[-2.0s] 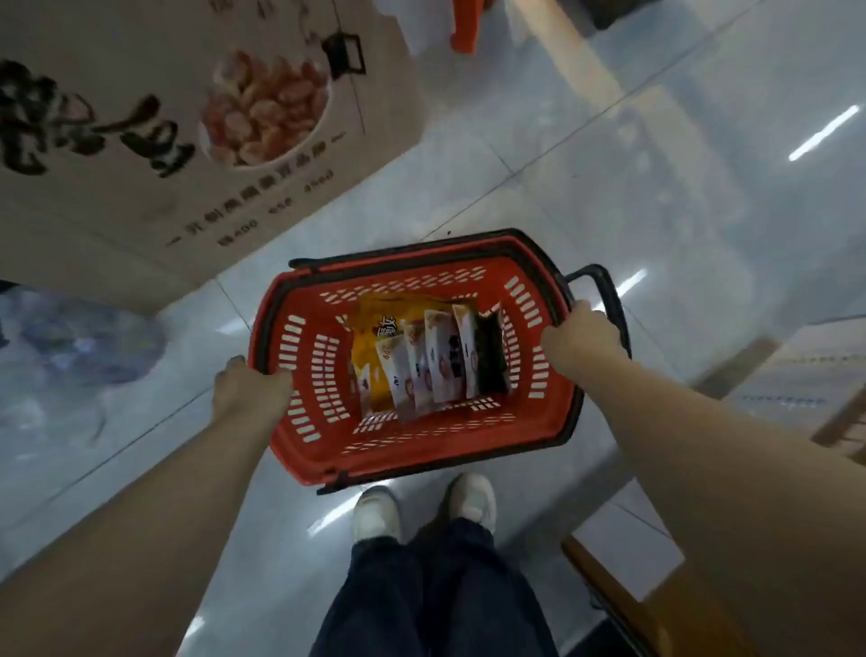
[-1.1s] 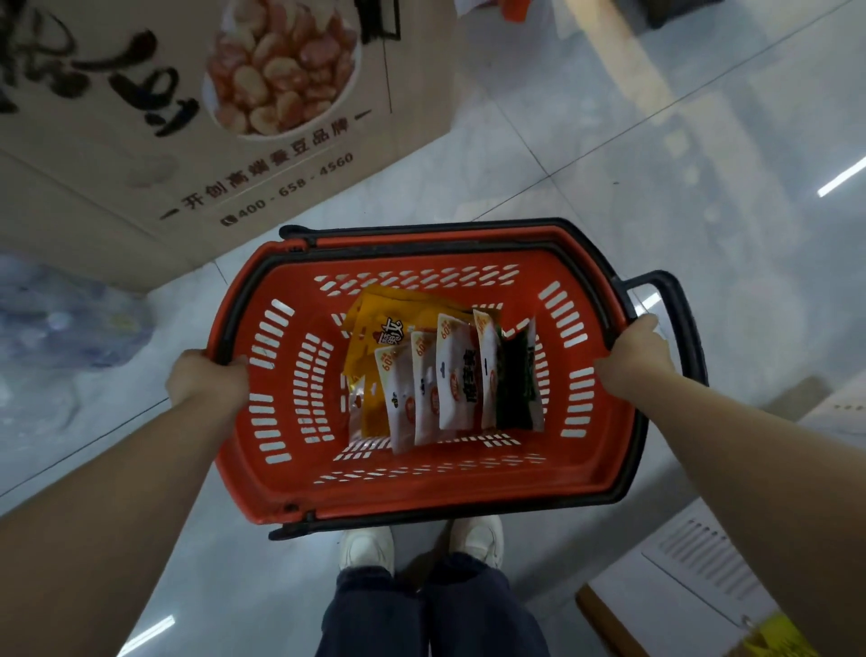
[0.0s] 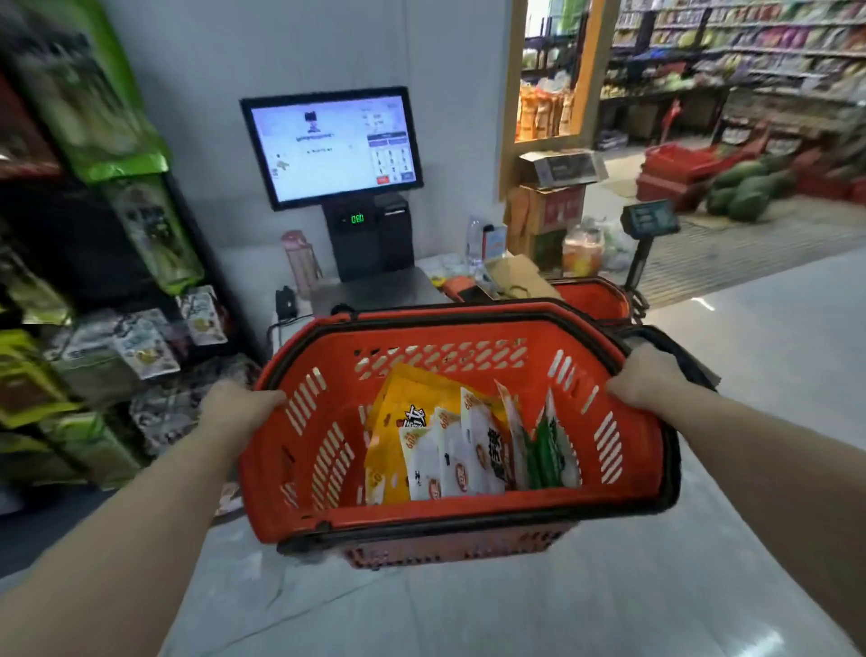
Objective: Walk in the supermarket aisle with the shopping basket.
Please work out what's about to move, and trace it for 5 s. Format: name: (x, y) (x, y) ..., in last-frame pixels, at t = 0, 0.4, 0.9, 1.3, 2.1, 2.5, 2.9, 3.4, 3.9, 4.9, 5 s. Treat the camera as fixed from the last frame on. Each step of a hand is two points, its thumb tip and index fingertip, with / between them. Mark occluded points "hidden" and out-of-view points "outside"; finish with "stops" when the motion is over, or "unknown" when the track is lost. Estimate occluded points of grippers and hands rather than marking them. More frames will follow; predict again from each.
red shopping basket: (457, 431) (294, 478) outside hidden hidden hidden hidden hidden hidden hidden hidden
left hand: (289, 399)/(267, 414) (19, 526)/outside unknown
right hand: (599, 388)/(633, 371) (439, 354)/(463, 335) (111, 463)/(137, 423) outside unknown

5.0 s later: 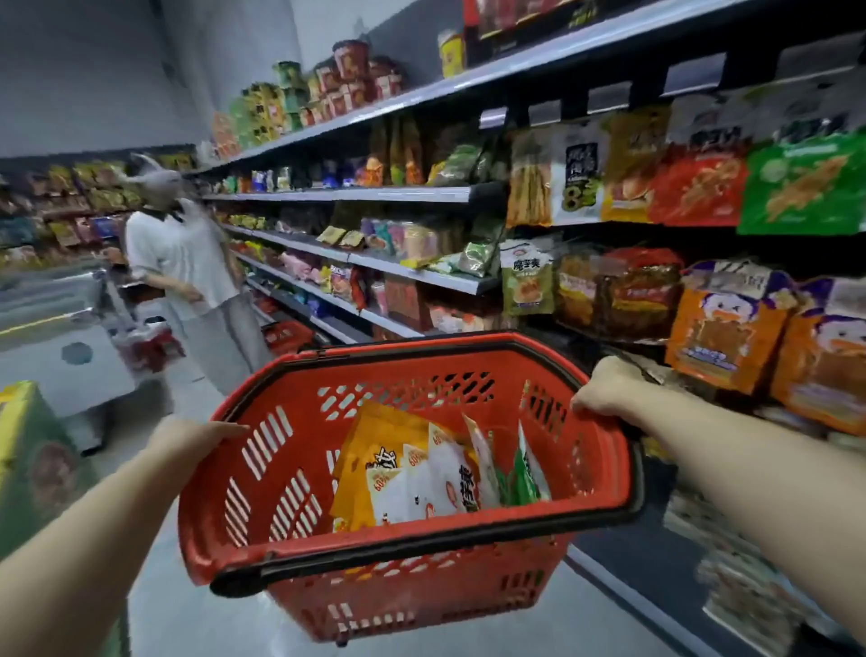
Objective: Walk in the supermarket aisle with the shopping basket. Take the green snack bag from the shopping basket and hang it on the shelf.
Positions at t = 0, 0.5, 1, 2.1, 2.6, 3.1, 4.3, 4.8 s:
red shopping basket: (413, 477) (421, 393) (433, 364) (488, 527) stops
green and white snack bag: (528, 471) (528, 471) (528, 471) (528, 471) (528, 471) (528, 471) (515, 522) (519, 472)
left hand: (256, 432)/(223, 445) (351, 366)/(336, 369) (404, 343)/(395, 344) (459, 488)/(456, 485) (465, 490)/(461, 489) (500, 525)/(505, 520) (514, 501)/(520, 501) (509, 447)/(511, 446)
right hand: (567, 412)/(592, 404) (551, 394)/(577, 400) (545, 398)/(559, 409) (562, 580)/(573, 595) (567, 578)/(581, 591) (567, 596)/(577, 563) (539, 514)/(547, 510) (541, 470)/(541, 465)

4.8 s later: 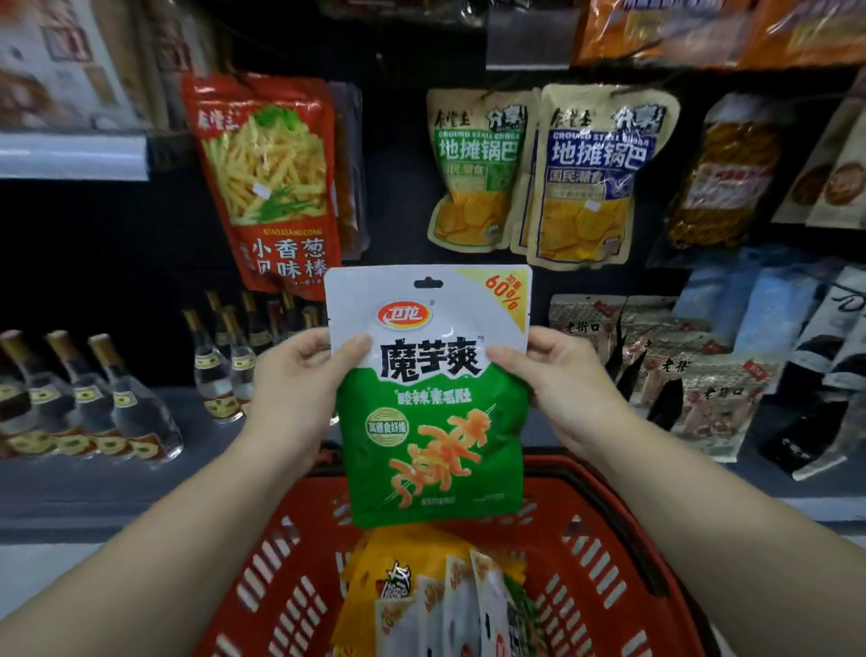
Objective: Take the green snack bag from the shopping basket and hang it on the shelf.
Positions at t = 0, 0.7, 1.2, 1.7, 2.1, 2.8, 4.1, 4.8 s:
green and white snack bag: (430, 393) hidden hidden hidden hidden outside outside outside

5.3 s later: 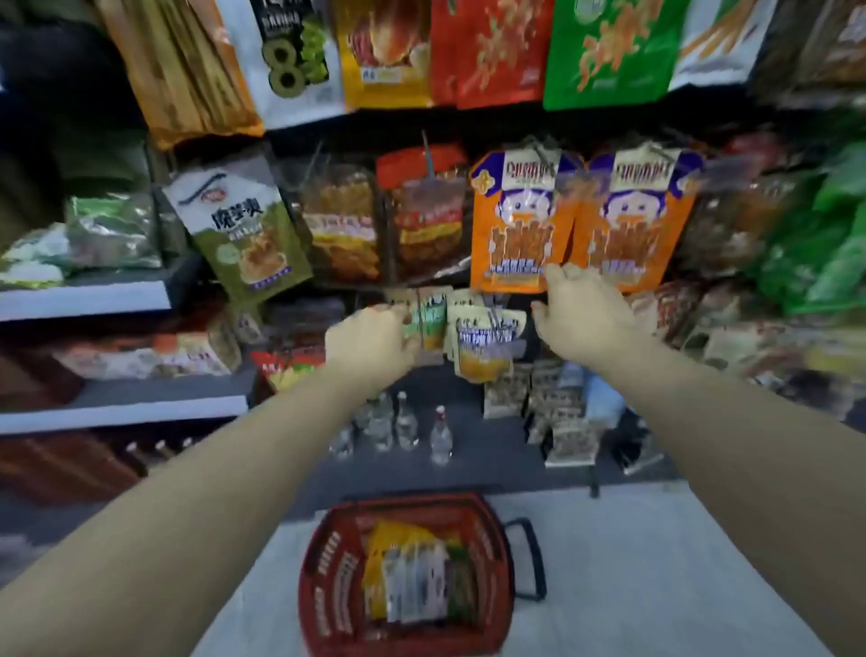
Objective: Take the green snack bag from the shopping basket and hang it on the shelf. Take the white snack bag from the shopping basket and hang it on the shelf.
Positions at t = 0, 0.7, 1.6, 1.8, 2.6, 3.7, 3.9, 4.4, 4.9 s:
green and white snack bag: (447, 582) (447, 582) (435, 578) (431, 574) (430, 473) (657, 100) (698, 33) outside outside
left hand: (417, 327)/(407, 313) (418, 565)/(410, 559) (412, 563)/(407, 571) (403, 542)/(396, 558) (394, 406)/(388, 420) outside outside outside outside
right hand: (537, 298)/(548, 274) (467, 533)/(465, 509) (447, 551)/(450, 539) (446, 540)/(446, 532) (477, 429)/(473, 420) outside/(751, 41) outside outside outside

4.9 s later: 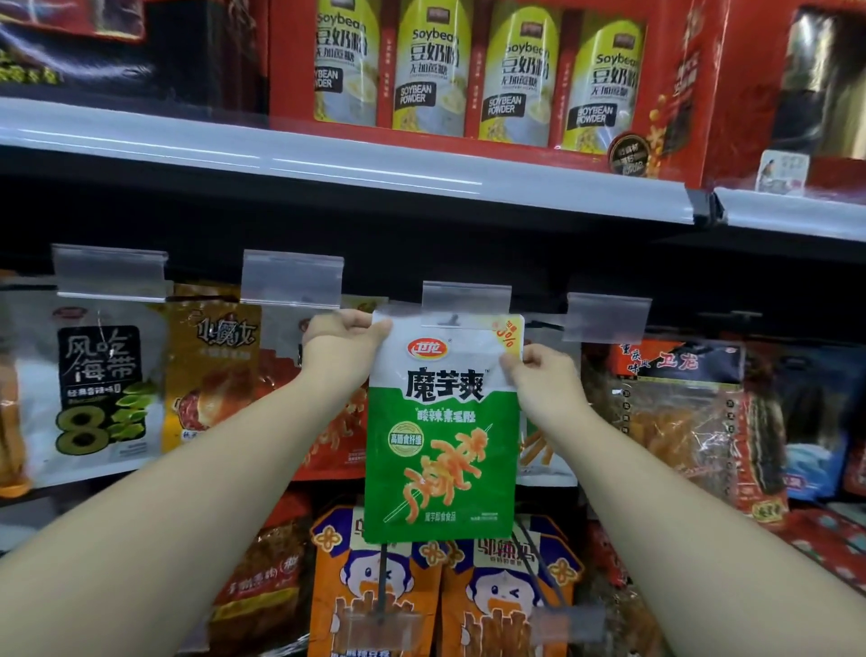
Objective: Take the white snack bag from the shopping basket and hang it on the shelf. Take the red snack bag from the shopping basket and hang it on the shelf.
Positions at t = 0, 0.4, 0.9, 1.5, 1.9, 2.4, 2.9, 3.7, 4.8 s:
green and white snack bag: (444, 427) (436, 404) (425, 405) (439, 409) stops
left hand: (386, 317)/(378, 322) (379, 330)/(372, 326) (368, 334)/(332, 309) (147, 606)/(141, 561) outside outside outside outside outside
right hand: (503, 349)/(506, 372) (490, 351)/(500, 366) (486, 374)/(499, 351) (352, 628)/(380, 573) outside outside outside outside outside

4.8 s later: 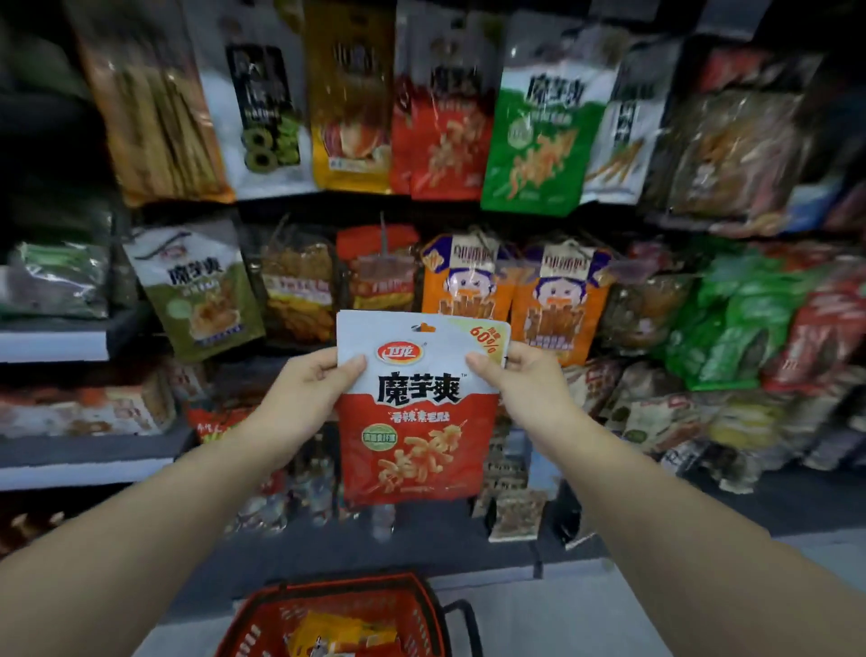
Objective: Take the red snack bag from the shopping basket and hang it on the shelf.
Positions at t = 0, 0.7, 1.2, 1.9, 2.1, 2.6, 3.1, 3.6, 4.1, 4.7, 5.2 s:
red and white snack bag: (419, 406) (543, 228) (609, 136) (491, 82) (485, 75) (480, 76) (470, 89) (457, 95) (451, 100) (459, 89) (459, 89)
left hand: (364, 355)/(382, 360) (487, 147)/(493, 153) (552, 83)/(556, 96) (427, 6)/(435, 21) outside/(430, 7) outside/(432, 9) (422, 16)/(423, 35) (420, 35)/(418, 49) (410, 55)/(405, 53) (392, 142)/(380, 129) (357, 310)/(342, 296)
right hand: (471, 353)/(467, 351) (604, 156)/(593, 165) (636, 94)/(629, 104) (525, 27)/(522, 33) (528, 4)/(521, 14) (527, 7)/(520, 22) (511, 26)/(508, 55) (518, 63)/(507, 67) (505, 71)/(509, 72) (499, 158)/(510, 133) (459, 305)/(457, 281)

